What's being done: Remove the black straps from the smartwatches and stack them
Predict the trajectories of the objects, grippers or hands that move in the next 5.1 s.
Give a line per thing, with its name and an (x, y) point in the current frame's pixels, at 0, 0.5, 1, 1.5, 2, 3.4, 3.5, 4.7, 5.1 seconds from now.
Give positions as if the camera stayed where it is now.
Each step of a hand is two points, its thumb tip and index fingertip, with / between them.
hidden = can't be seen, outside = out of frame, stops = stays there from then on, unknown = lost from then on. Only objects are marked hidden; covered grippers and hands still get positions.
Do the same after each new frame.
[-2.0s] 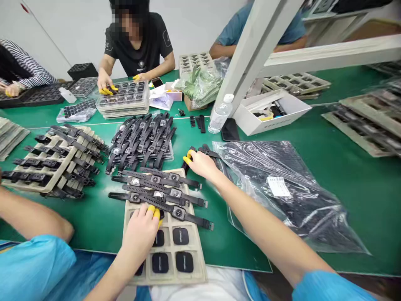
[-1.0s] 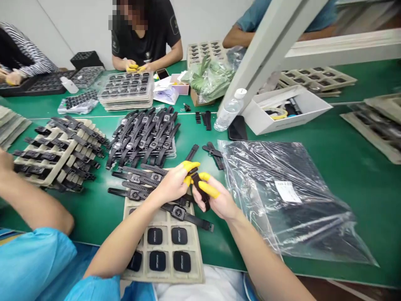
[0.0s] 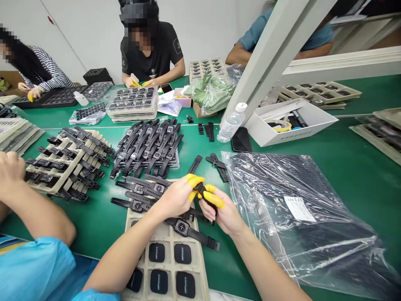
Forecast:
black square smartwatch: (198, 186) (199, 188) (198, 190) (198, 191) (193, 184) (198, 189) (198, 189) (198, 184) (178, 199)
pair of black straps: (209, 203) (208, 203) (209, 205) (208, 206) (211, 208) (207, 206) (207, 205) (208, 201) (196, 204)
left hand: (194, 190)/(205, 182) (191, 192)/(202, 183) (194, 196)/(199, 189) (192, 198)/(197, 192) (199, 187)/(196, 182) (194, 192)/(207, 183) (194, 192)/(206, 183) (193, 191)/(202, 175) (162, 202)/(171, 192)
right hand: (204, 190)/(203, 197) (205, 190)/(207, 199) (202, 189)/(205, 199) (200, 190)/(205, 201) (204, 189)/(202, 201) (202, 191)/(204, 200) (203, 192)/(205, 200) (201, 193)/(202, 196) (194, 206)/(191, 209)

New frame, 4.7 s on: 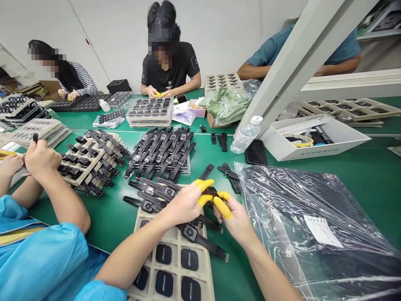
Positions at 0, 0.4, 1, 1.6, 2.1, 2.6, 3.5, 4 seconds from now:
black square smartwatch: (210, 191) (189, 203) (168, 229) stops
black square smartwatch: (144, 224) (144, 224) (144, 224) (144, 224) (148, 225) (189, 187) (195, 195) (199, 198)
pair of black straps: (219, 209) (206, 210) (186, 237) (186, 240) (186, 240) hidden hidden hidden
pair of black straps: (206, 172) (206, 172) (206, 172) (207, 175) (219, 171) (216, 202) (208, 214) (211, 216)
left hand: (204, 196)/(215, 182) (174, 203)/(183, 195) (147, 215)/(151, 218) (130, 239)/(135, 241) (141, 232)/(143, 233) (190, 198)/(190, 187) (193, 199)/(205, 190) (191, 202)/(208, 191)
right hand: (213, 199)/(213, 203) (205, 211)/(201, 214) (187, 242)/(188, 242) (208, 180)/(208, 173) (218, 179)/(220, 173) (208, 196)/(208, 191) (202, 201)/(201, 207) (203, 203)/(202, 210)

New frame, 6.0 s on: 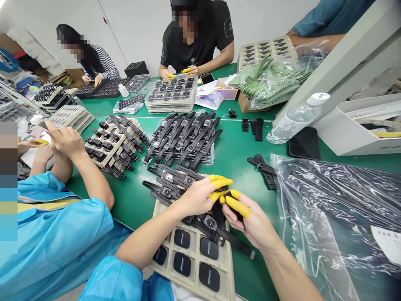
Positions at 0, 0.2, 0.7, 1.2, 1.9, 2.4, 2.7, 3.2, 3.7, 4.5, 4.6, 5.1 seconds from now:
black square smartwatch: (221, 190) (223, 195) (225, 193) (224, 194) (203, 181) (162, 205) stops
black square smartwatch: (209, 248) (209, 248) (209, 248) (209, 248) (209, 248) (209, 248) (209, 248) (209, 248) (210, 246) (225, 176) (224, 177) (227, 186)
pair of black straps: (234, 208) (235, 212) (236, 207) (235, 207) (228, 195) (184, 218) (182, 214) (180, 217) (180, 217) hidden hidden hidden
pair of black straps: (263, 169) (263, 169) (263, 169) (263, 169) (263, 169) (263, 169) (267, 164) (262, 169) (269, 177) (291, 204) (269, 201) (243, 208)
pair of black straps: hidden hidden hidden hidden hidden hidden hidden (254, 175) (233, 177) (238, 182) stops
left hand: (216, 194)/(233, 184) (215, 196)/(235, 187) (223, 199)/(236, 186) (221, 200)/(230, 191) (176, 175)/(186, 171) (154, 198)/(158, 201) (155, 200)/(157, 200) (151, 193)/(150, 191) (203, 250)/(198, 254) (231, 180)/(228, 174) (228, 183)/(232, 173) (220, 188)/(242, 181)
right hand: (227, 196)/(226, 205) (225, 198)/(225, 208) (234, 194)/(234, 205) (225, 194)/(228, 204) (225, 191)/(219, 190) (264, 178)/(274, 166) (263, 177)/(275, 165) (267, 180)/(268, 173) (240, 185)/(245, 172) (308, 185)/(282, 190) (276, 189)/(258, 194) (237, 193)/(234, 200)

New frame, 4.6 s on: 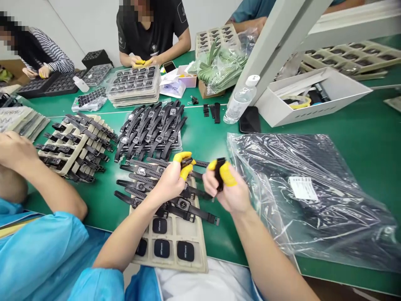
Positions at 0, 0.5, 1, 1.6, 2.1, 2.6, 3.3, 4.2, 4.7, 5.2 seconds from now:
black square smartwatch: (187, 162) (190, 170) (193, 170) (186, 171) (175, 161) (194, 176) (195, 177) (171, 189) (184, 227) (184, 225)
pair of black straps: (219, 175) (202, 186) (205, 185) (206, 192) (203, 184) (202, 188) (201, 188) (192, 195) (203, 238) (204, 238)
left hand: (190, 167)/(192, 157) (184, 173)/(200, 163) (188, 175)/(200, 162) (193, 174)/(190, 171) (178, 160)/(180, 152) (186, 180)/(200, 170) (191, 184)/(194, 175) (147, 189)/(155, 190) (166, 217)/(170, 218) (151, 235)/(153, 235)
right hand: (221, 164)/(211, 171) (195, 174)/(196, 181) (200, 169)/(202, 180) (197, 170)/(194, 178) (193, 174)/(194, 176) (194, 178)/(198, 189) (192, 177)/(202, 189) (194, 196)/(199, 207) (211, 241)/(210, 243) (212, 239)/(217, 235)

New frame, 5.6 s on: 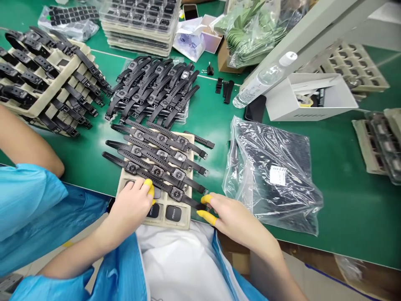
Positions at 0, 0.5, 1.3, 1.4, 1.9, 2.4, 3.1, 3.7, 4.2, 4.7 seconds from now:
black square smartwatch: (155, 192) (156, 192) (200, 122) (196, 122) (206, 134) (207, 136) (214, 135) (208, 138) (179, 109) (193, 122)
pair of black straps: (202, 140) (201, 138) (219, 156) (217, 156) (213, 154) (214, 153) (220, 153) (219, 156) (210, 153) (226, 152)
left hand: (147, 198)/(147, 198) (141, 195)/(149, 195) (209, 120)/(203, 120) (204, 124)/(197, 122) (199, 138)/(220, 130) (199, 138)/(219, 133) (211, 140)/(227, 128) (209, 143)/(218, 131) (195, 104)/(183, 107) (201, 122)/(201, 115)
right hand: (203, 210)/(206, 209) (209, 147)/(209, 143) (221, 136)/(211, 145) (215, 139)/(210, 145) (213, 139)/(208, 146) (215, 141)/(212, 146) (224, 136)/(220, 145) (225, 138)/(216, 145) (211, 147)/(208, 158) (225, 139)/(224, 143)

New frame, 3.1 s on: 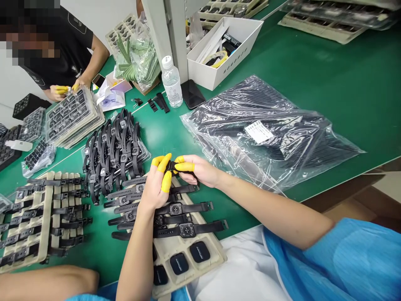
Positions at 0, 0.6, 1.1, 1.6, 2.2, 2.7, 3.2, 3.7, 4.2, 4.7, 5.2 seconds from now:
black square smartwatch: (170, 166) (172, 167) (132, 169) (153, 162) (179, 169) (179, 169) (176, 171) (156, 192) (172, 246) (170, 242) (170, 242)
pair of black straps: (188, 174) (189, 176) (183, 176) (192, 167) (189, 178) (190, 176) (189, 176) (175, 188) (188, 243) (192, 239) (192, 239)
left hand: (169, 173)/(172, 154) (172, 173)/(170, 159) (131, 167)/(132, 166) (154, 164)/(151, 157) (169, 179)/(179, 163) (176, 180)/(179, 163) (176, 181)/(176, 160) (130, 205)/(137, 195) (148, 258)/(162, 247) (140, 276)/(149, 264) (140, 274)/(147, 268)
right hand: (173, 167)/(179, 170) (175, 167)/(179, 171) (175, 178)/(185, 184) (178, 164)/(183, 163) (172, 179)/(178, 179) (175, 176)/(182, 178) (174, 176)/(178, 175) (172, 195)/(174, 196) (198, 248)/(200, 253) (178, 175)/(174, 159) (190, 154)/(187, 140)

